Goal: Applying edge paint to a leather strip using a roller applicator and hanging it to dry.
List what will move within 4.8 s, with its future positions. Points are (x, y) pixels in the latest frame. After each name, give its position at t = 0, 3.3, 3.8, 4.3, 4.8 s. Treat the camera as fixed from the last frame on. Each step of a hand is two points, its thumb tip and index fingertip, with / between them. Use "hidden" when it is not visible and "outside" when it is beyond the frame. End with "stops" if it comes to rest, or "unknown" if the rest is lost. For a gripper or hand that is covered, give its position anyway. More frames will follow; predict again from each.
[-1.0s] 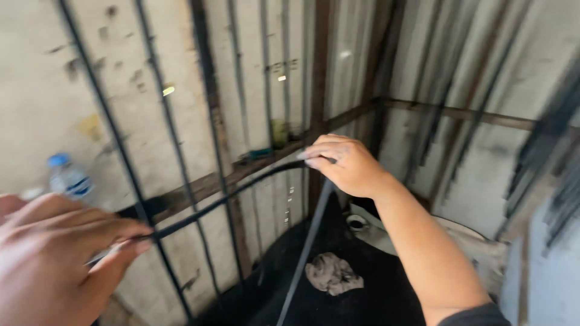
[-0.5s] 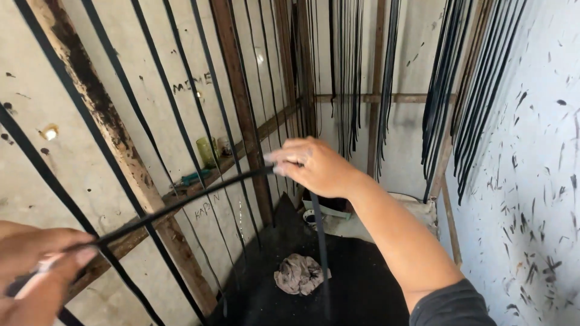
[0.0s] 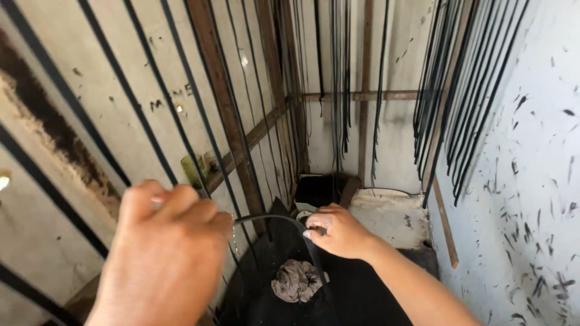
black leather strip: (276, 217) outside outside outside outside
left hand: (207, 231)/(209, 240) outside outside outside outside
right hand: (307, 233)/(307, 233) outside outside outside outside

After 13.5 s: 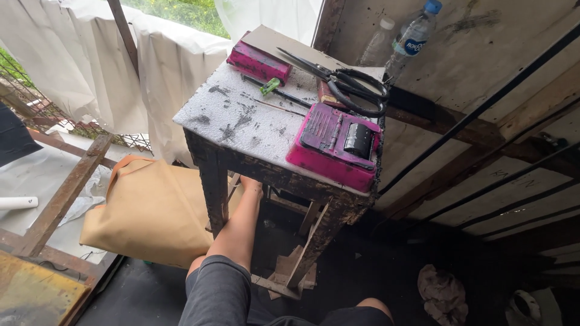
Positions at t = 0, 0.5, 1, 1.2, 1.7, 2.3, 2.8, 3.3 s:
black leather strip: hidden (240, 182) (237, 206) (236, 208) (235, 216) (269, 293) (289, 304) (285, 295)
left hand: (256, 164)/(252, 163) (252, 179)/(247, 181) (247, 211)/(233, 209) (244, 214)/(232, 209) (241, 229)/(230, 221) (245, 278)/(264, 265) (256, 284)/(264, 272) (260, 277)/(261, 267)

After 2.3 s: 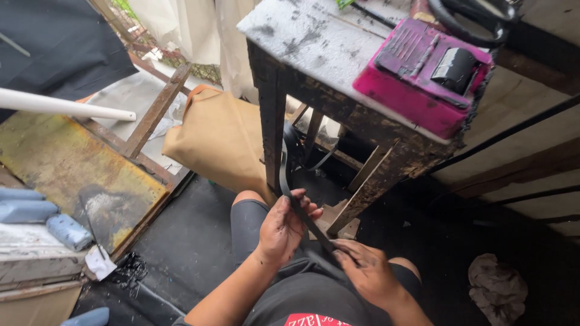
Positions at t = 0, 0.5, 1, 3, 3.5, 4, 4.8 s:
black leather strip: (304, 217) (319, 229) (318, 222) (252, 212) (331, 180) (403, 182) outside
left hand: (284, 199)/(303, 192) (293, 206)/(302, 198) (297, 202)/(301, 194) (193, 166)/(203, 160) (309, 192)/(321, 194) (369, 197)/(375, 193) outside
right hand: (338, 255)/(332, 243) (388, 286)/(381, 277) (386, 290)/(385, 279) unknown

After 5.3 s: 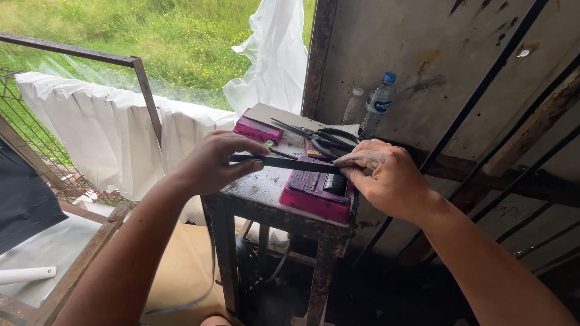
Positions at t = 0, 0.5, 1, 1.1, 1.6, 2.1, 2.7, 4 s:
black leather strip: (281, 163) (282, 158) (290, 163) (294, 165) (322, 173) (357, 184) (360, 179) (304, 168)
left hand: (262, 166)/(265, 151) (255, 154)/(256, 144) (263, 155)/(263, 149) (267, 156)/(267, 151) (299, 169)/(297, 166) (332, 179)/(333, 175) (344, 178)/(345, 173) (271, 160)/(268, 155)
right hand: (347, 168)/(337, 168) (337, 170)/(330, 170) (342, 174)/(334, 173) (349, 175)/(340, 175) (384, 189)/(377, 187) (415, 203)/(410, 199) (394, 184)/(387, 176) (360, 179)/(348, 179)

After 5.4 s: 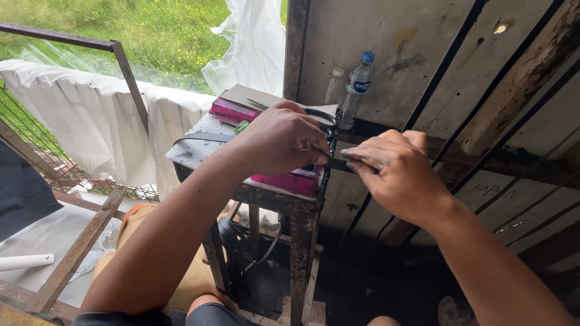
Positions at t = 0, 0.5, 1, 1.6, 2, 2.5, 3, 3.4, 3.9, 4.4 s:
black leather strip: (337, 164) (286, 142) (277, 142) (311, 156) (337, 164) (354, 171) (332, 163) (282, 144) (280, 149) (312, 159)
left hand: (327, 162)/(328, 156) (249, 138)/(250, 125) (237, 132)/(238, 125) (276, 150)/(274, 146) (305, 158)/(305, 152) (323, 156)/(326, 150) (309, 164)/(312, 149) (238, 136)/(237, 125) (236, 138)/(236, 130) (272, 147)/(272, 143)
right hand: (353, 165)/(342, 157) (338, 155)/(336, 155) (329, 156)/(321, 154) (366, 169)/(365, 164) (395, 175)/(381, 173) (399, 183)/(388, 180) (365, 169)/(354, 170) (340, 159)/(336, 158) (339, 161)/(334, 160) (375, 175)/(362, 169)

